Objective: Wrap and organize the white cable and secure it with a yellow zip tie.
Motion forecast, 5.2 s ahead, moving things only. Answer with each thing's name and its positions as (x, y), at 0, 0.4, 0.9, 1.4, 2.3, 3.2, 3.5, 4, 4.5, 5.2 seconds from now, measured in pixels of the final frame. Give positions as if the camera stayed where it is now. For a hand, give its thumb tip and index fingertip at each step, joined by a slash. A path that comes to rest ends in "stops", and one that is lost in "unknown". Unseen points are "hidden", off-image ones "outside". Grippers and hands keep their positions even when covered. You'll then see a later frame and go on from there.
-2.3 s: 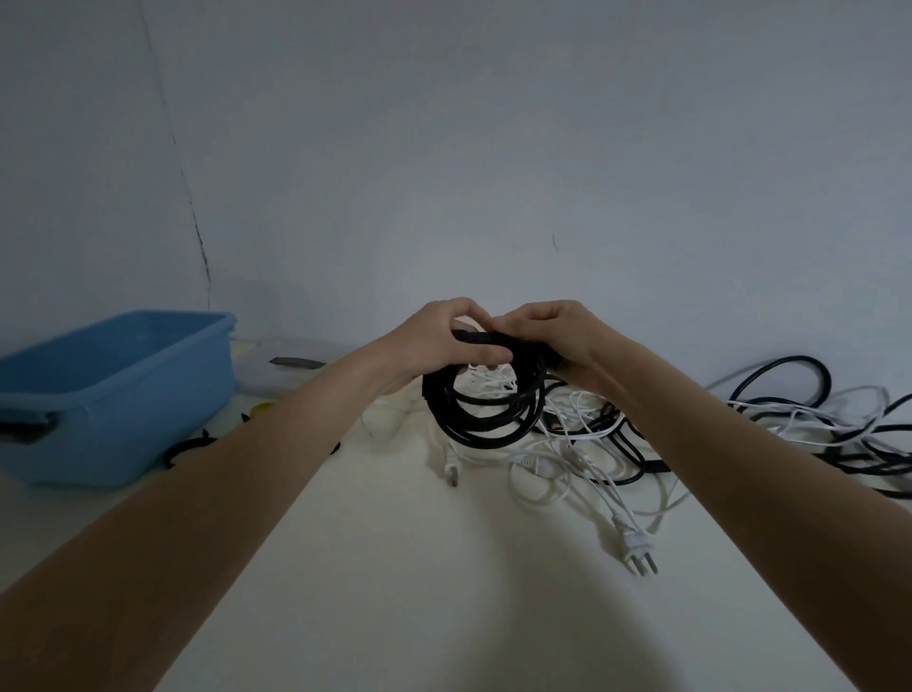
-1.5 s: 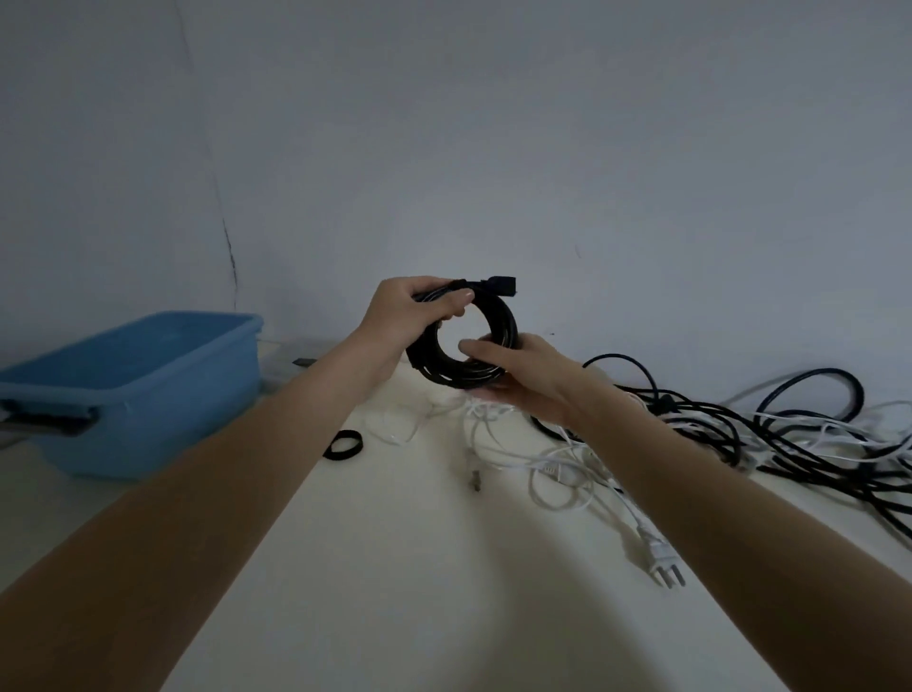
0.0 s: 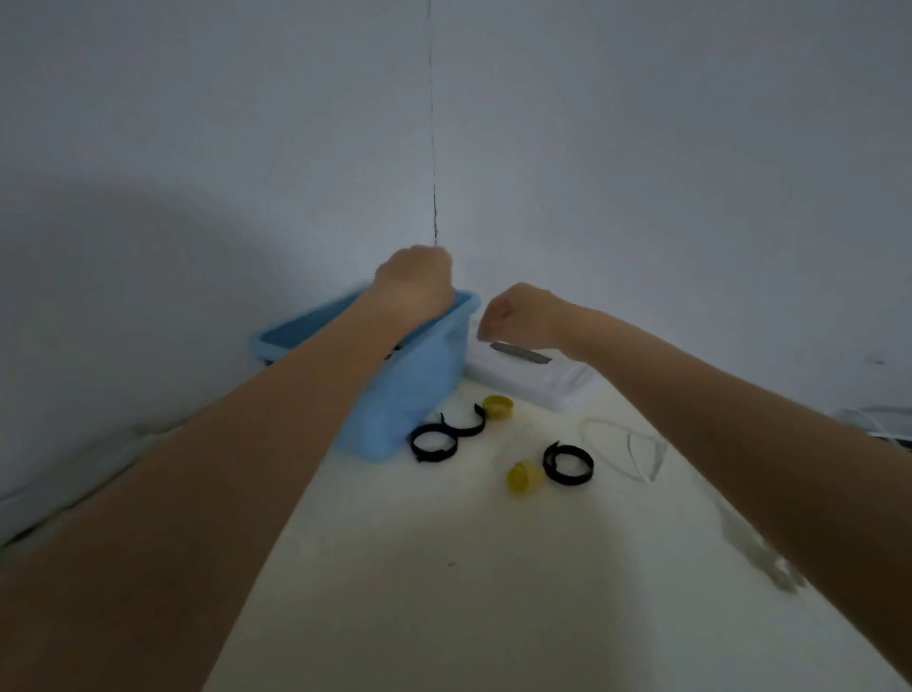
left hand: (439, 286)/(439, 284) (754, 389)/(761, 393) outside outside outside outside outside outside unknown
right hand: (483, 325)/(487, 329) (812, 446)/(795, 453) outside outside outside outside outside outside outside outside

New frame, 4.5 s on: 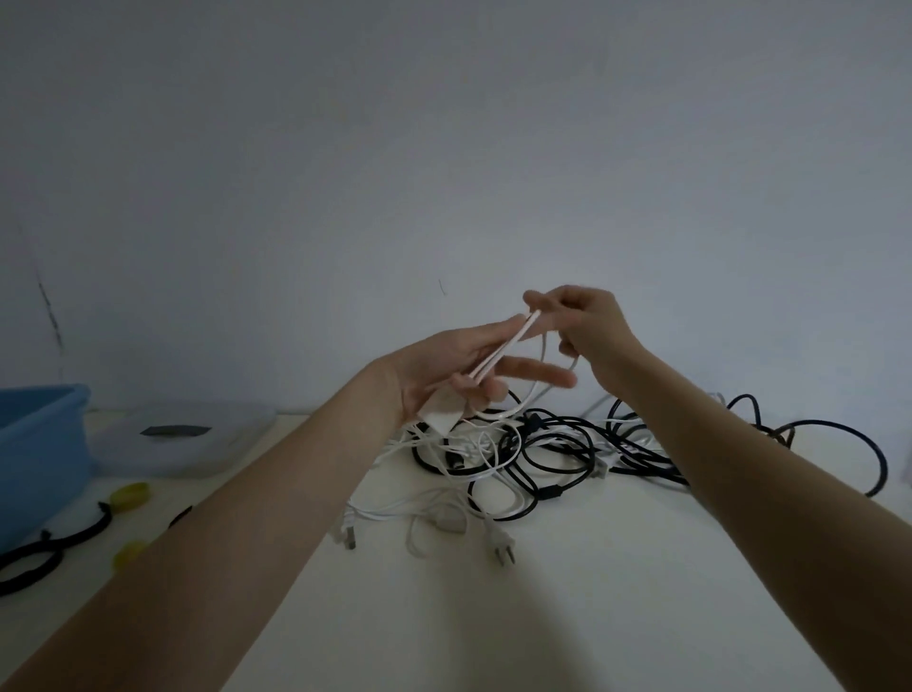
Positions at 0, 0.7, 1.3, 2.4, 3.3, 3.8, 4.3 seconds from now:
white power cable: (484, 385) (483, 374) (441, 366) (420, 247) (488, 354) (452, 314) (390, 288)
left hand: (529, 317)/(575, 323) (499, 310)/(514, 311) (450, 300)/(451, 304) (392, 150)/(391, 163) (530, 296)/(572, 293) (485, 276)/(467, 229) (377, 299)/(379, 305)
right hand: (530, 304)/(533, 316) (486, 339)/(508, 361) (492, 328)/(480, 337) (538, 280)/(568, 315) (536, 293)/(545, 320) (491, 369)/(507, 382) (602, 376)/(611, 379)

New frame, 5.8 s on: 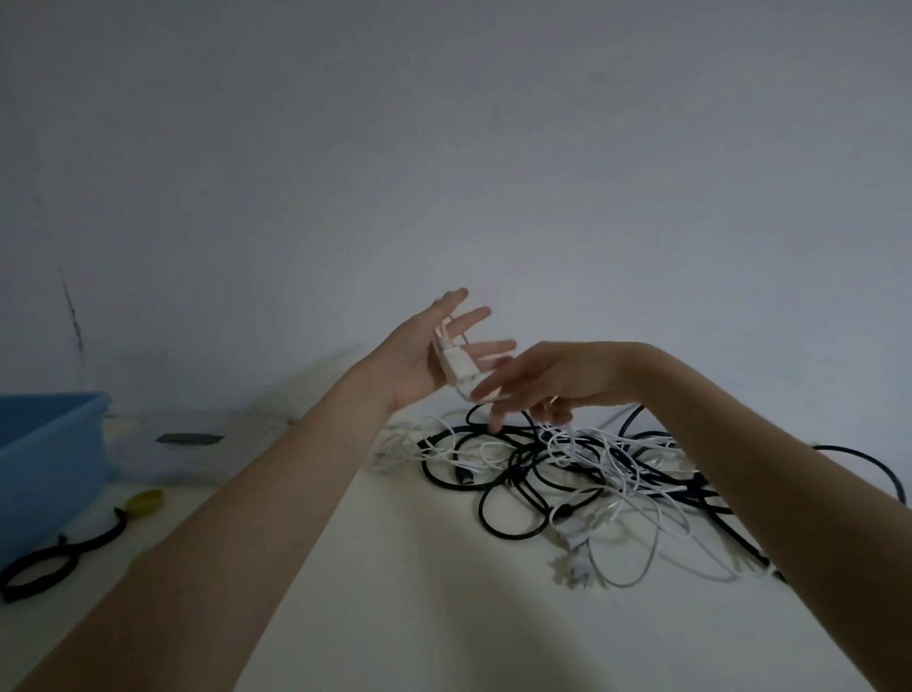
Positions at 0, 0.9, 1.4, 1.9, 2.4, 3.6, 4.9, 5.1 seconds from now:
white power cable: (456, 357) (498, 369) (432, 377) (504, 363) (499, 409) (347, 464) (130, 434) (214, 438)
yellow cable tie: (144, 502) (144, 502) (144, 502) (144, 502) (144, 502) (144, 502) (233, 470) (247, 465)
left hand: (468, 292)/(473, 296) (570, 343)/(593, 289) (480, 335)/(460, 308) (558, 304)/(591, 269) (546, 373)/(562, 383) (357, 392)/(347, 425) (138, 379)/(132, 407) (220, 386)/(213, 413)
right hand: (505, 410)/(476, 404) (518, 364)/(519, 361) (499, 398)/(521, 417) (520, 360)/(541, 388) (515, 403)/(536, 399) (361, 387)/(360, 421) (171, 491)/(170, 499) (245, 457)/(241, 447)

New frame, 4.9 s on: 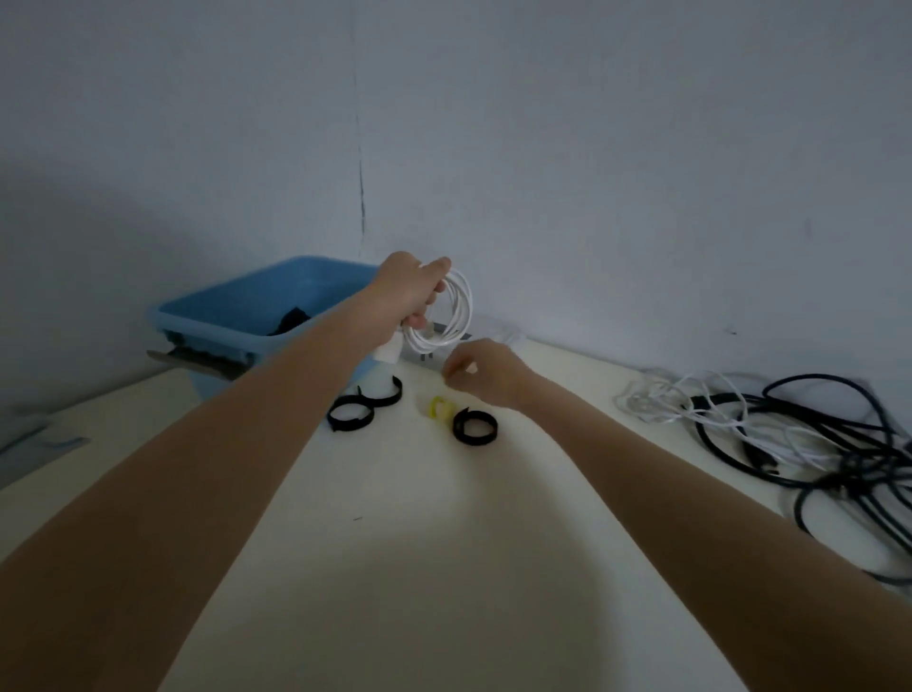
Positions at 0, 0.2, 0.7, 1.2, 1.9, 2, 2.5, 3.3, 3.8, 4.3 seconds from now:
white power cable: (436, 314) (506, 337) (641, 380) (713, 413) (702, 402) (706, 405) (706, 445) (769, 452) (760, 435) (773, 432)
yellow cable tie: (520, 375) (534, 374) (732, 371) (780, 394) (725, 344) (729, 349) (778, 363) (804, 374) (817, 351) (814, 397)
left hand: (447, 261)/(443, 287) (518, 284)/(511, 311) (668, 330)/(662, 354) (763, 367)/(740, 388) (704, 362)/(718, 367) (711, 374)/(717, 374) (720, 423)/(740, 432) (790, 401)/(801, 415) (799, 379)/(790, 389) (821, 396)/(836, 373)
right hand: (450, 377)/(447, 383) (534, 366)/(537, 354) (709, 365)/(711, 360) (749, 351)/(740, 340) (782, 342)/(764, 320) (752, 367)/(748, 344) (788, 341)/(807, 342) (809, 339)/(810, 352) (829, 320)/(830, 329) (778, 359)/(793, 374)

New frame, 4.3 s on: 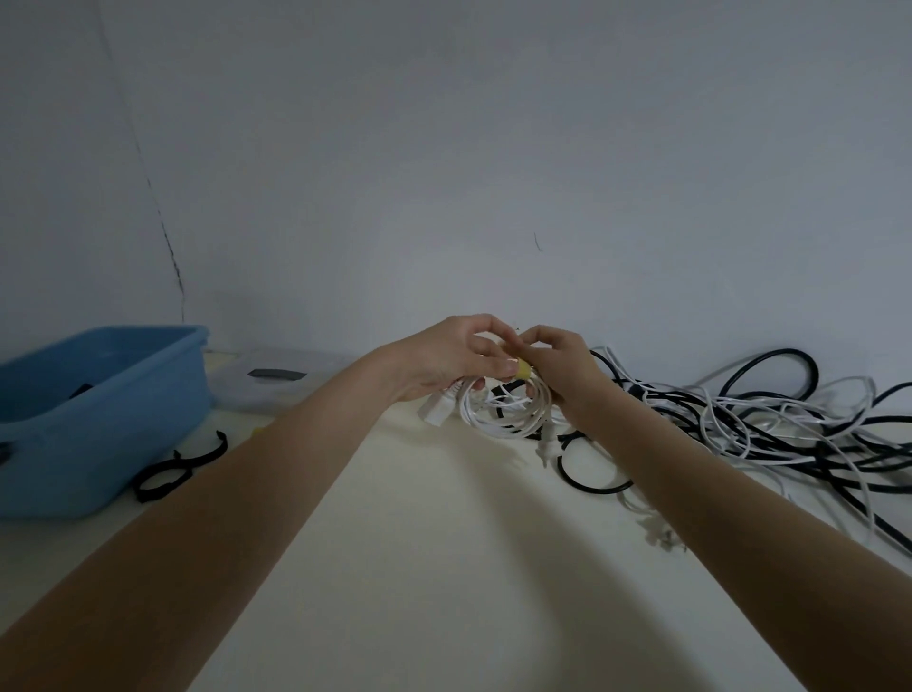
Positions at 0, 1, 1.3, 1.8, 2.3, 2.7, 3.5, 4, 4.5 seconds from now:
white power cable: (502, 402) (498, 379) (484, 375) (482, 368) (485, 400) (505, 389) (488, 367) (474, 382) (316, 351)
yellow cable tie: (522, 370) (503, 350) (493, 343) (479, 335) (502, 339) (526, 345) (484, 331) (481, 335) (323, 313)
left hand: (516, 367)/(522, 349) (501, 337)/(509, 329) (492, 332)/(495, 328) (482, 326)/(486, 323) (498, 369)/(499, 362) (511, 357)/(519, 349) (486, 329)/(487, 328) (472, 340)/(477, 342) (320, 320)/(314, 299)
right hand: (503, 346)/(511, 355) (493, 377)/(505, 365) (478, 357)/(492, 314) (477, 359)/(486, 357) (507, 308)/(516, 320) (526, 341)/(537, 344) (487, 363)/(494, 317) (479, 332)/(492, 335) (318, 314)/(316, 308)

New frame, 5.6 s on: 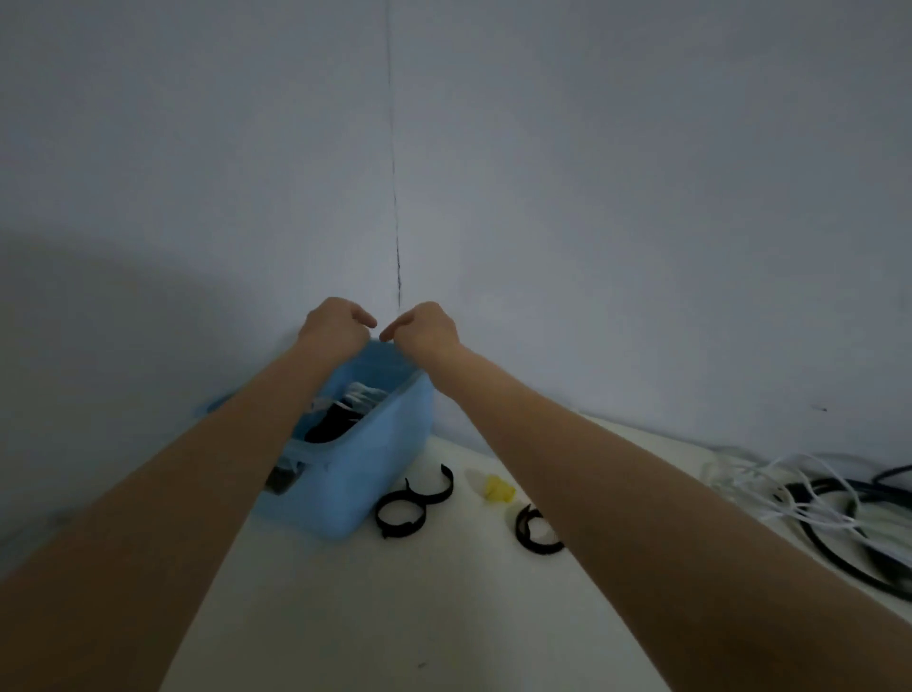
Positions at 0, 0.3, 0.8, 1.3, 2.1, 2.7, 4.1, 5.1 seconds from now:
left hand: (351, 330)/(372, 320) (528, 362)/(564, 366) outside outside outside outside outside outside
right hand: (396, 332)/(393, 332) (553, 395)/(542, 397) outside outside outside outside outside outside

